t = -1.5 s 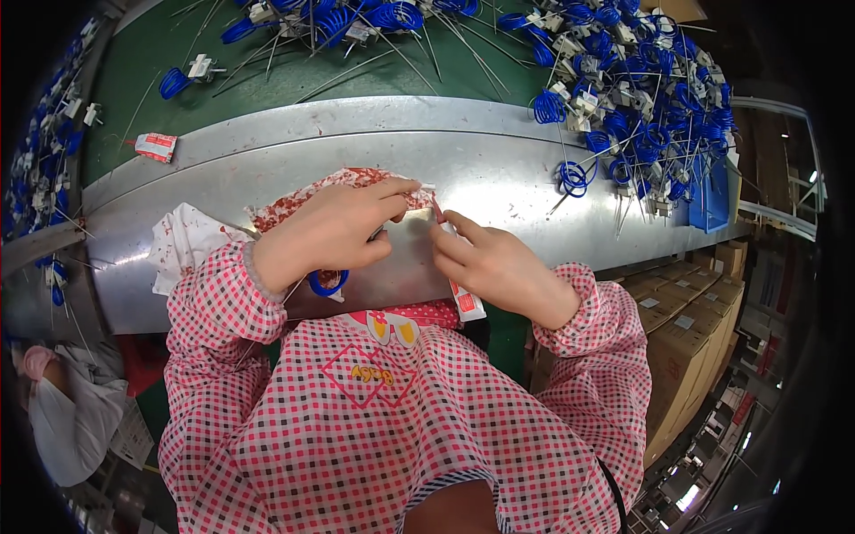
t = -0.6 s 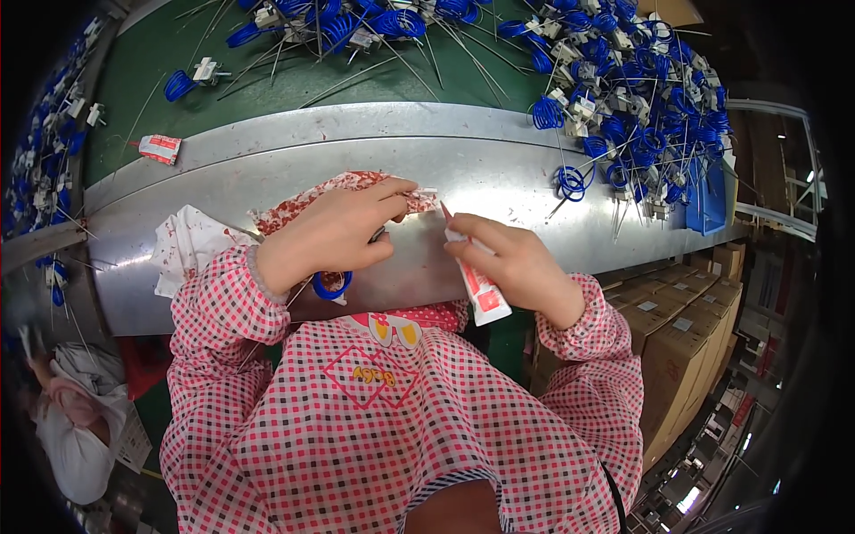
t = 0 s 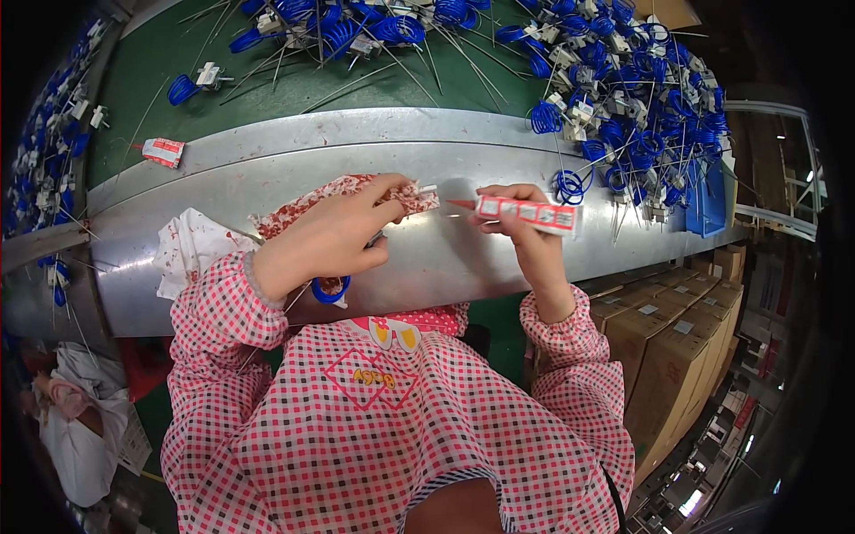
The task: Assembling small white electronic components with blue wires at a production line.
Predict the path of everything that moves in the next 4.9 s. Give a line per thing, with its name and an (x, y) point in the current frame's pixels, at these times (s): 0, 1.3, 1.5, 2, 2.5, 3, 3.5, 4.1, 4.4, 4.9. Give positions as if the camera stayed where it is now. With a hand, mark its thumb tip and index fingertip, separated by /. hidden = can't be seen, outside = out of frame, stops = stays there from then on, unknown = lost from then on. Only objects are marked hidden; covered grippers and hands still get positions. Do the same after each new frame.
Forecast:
red and white glue tube: (524, 214) (605, 310) (597, 322) (589, 336) (563, 363) (540, 358) (563, 339) (569, 297) (560, 266) (569, 235)
white component with blue coil: (335, 284) (445, 268) (447, 269) (449, 274) (446, 269) (443, 273) (434, 278) (438, 281) (433, 278) (429, 264)
left hand: (378, 242)/(390, 222) (421, 154)/(473, 270) (424, 155)/(475, 274) (429, 156)/(477, 275) (424, 154)/(476, 273) (424, 162)/(469, 278) (419, 167)/(472, 268) (431, 177)/(483, 240) (428, 180)/(479, 241) (416, 162)/(461, 257)
right hand: (505, 212)/(499, 195) (654, 322)/(636, 261) (650, 332)/(629, 276) (639, 358)/(635, 291) (615, 400)/(619, 310) (487, 364)/(615, 318) (613, 368)/(604, 294) (629, 290)/(582, 249) (605, 251)/(557, 204) (597, 208)/(557, 173)

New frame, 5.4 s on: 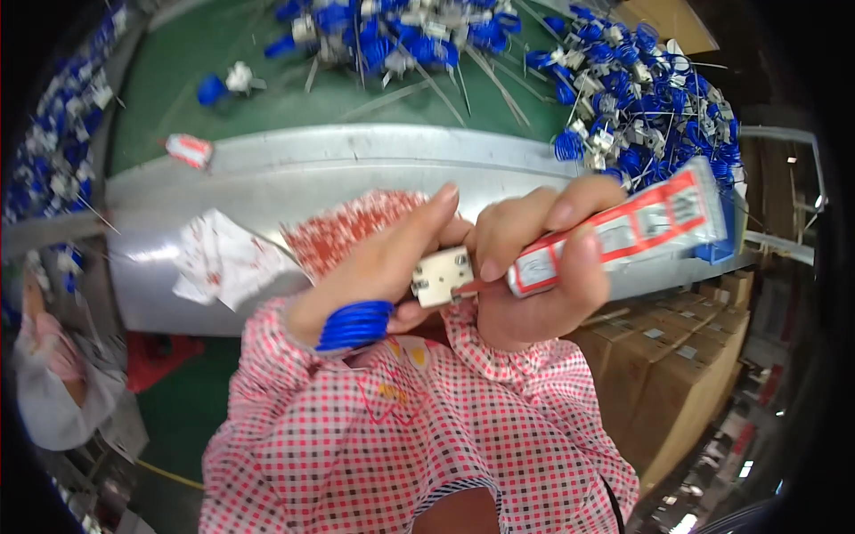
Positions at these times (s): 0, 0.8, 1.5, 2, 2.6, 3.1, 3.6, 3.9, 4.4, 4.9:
red and white glue tube: (612, 238) (717, 315) (730, 300) (728, 256) (745, 320) (649, 392) (637, 367) (631, 372) (618, 384) (627, 363)
white component with blue coil: hidden hidden hidden hidden (311, 73) (493, 311) (508, 302) (508, 303) (507, 298) (501, 304)
left hand: (440, 189)/(481, 262) (721, 75)/(720, 62) outside outside (401, 72)/outside (526, 317)/(540, 275) (546, 304)/(544, 268) (546, 311)/(539, 267) (547, 310)/(541, 259) (547, 339)/(536, 272)
right hand: (594, 234)/(560, 204) (726, 319)/(729, 301) (741, 299)/(739, 283) (742, 250)/(737, 227) (770, 308)/(768, 281) (696, 406)/(694, 368) (697, 386)/(670, 341) (694, 390)/(663, 354) (682, 419)/(642, 367) (690, 396)/(644, 354)

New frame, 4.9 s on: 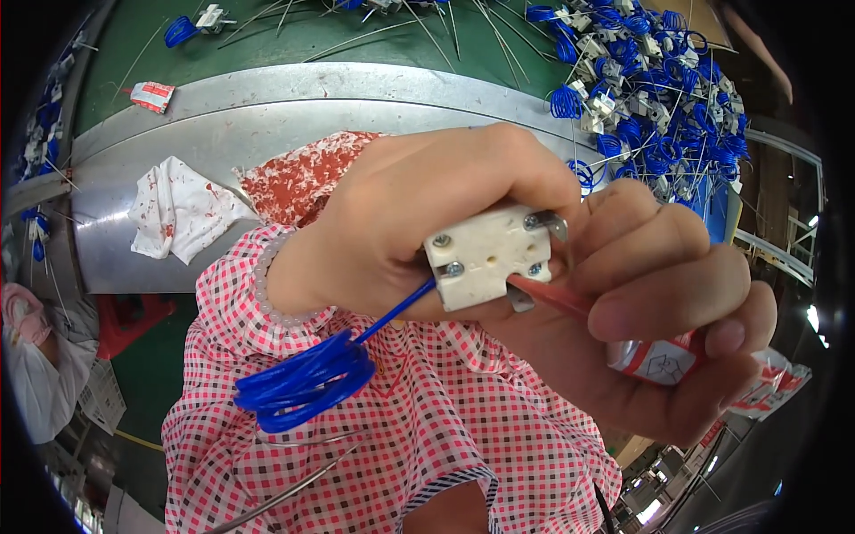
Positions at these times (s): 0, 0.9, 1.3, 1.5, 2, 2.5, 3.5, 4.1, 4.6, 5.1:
red and white glue tube: (668, 358) (671, 333) (752, 280) (730, 331) (712, 323) (718, 317) (726, 309) (710, 399) (680, 426) (671, 438)
white component with blue coil: (486, 256) (444, 251) (505, 93) hidden (754, 57) hidden hidden hidden hidden hidden
white component with blue coil: hidden hidden hidden hidden hidden hidden hidden (523, 269) (493, 309) (503, 318)
left hand: (548, 309)/(538, 216) (510, 294)/(495, 221) (553, 141)/(539, 71) unknown
right hand: (736, 409)/(706, 349) (754, 343)/(742, 305) (756, 300)/(751, 240) (729, 334)/(733, 300) (720, 328)/(719, 310) (728, 330)/(728, 313) (744, 311)/(746, 297) (737, 415)/(758, 385) (738, 462)/(745, 423) (729, 484)/(723, 449)

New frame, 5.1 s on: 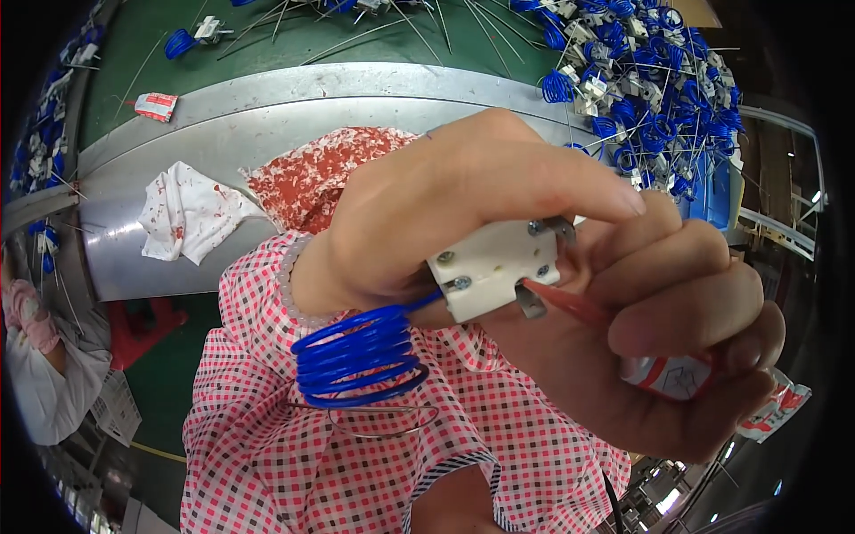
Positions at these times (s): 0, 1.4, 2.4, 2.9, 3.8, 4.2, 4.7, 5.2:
red and white glue tube: (675, 374) (663, 364) (739, 277) (716, 293) (730, 247) (738, 205) (754, 242) hidden
white component with blue coil: (492, 268) (467, 281) (536, 15) outside hidden hidden hidden hidden
left hand: (578, 305)/(616, 192) (569, 315)/(585, 180) (570, 45)/outside unknown
right hand: (748, 427)/(731, 371) (753, 416)/(743, 362) (747, 280)/(744, 256) (727, 293)/(721, 284) (748, 240)/(733, 234) (756, 186)/(732, 188) (778, 220)/(751, 211) unknown

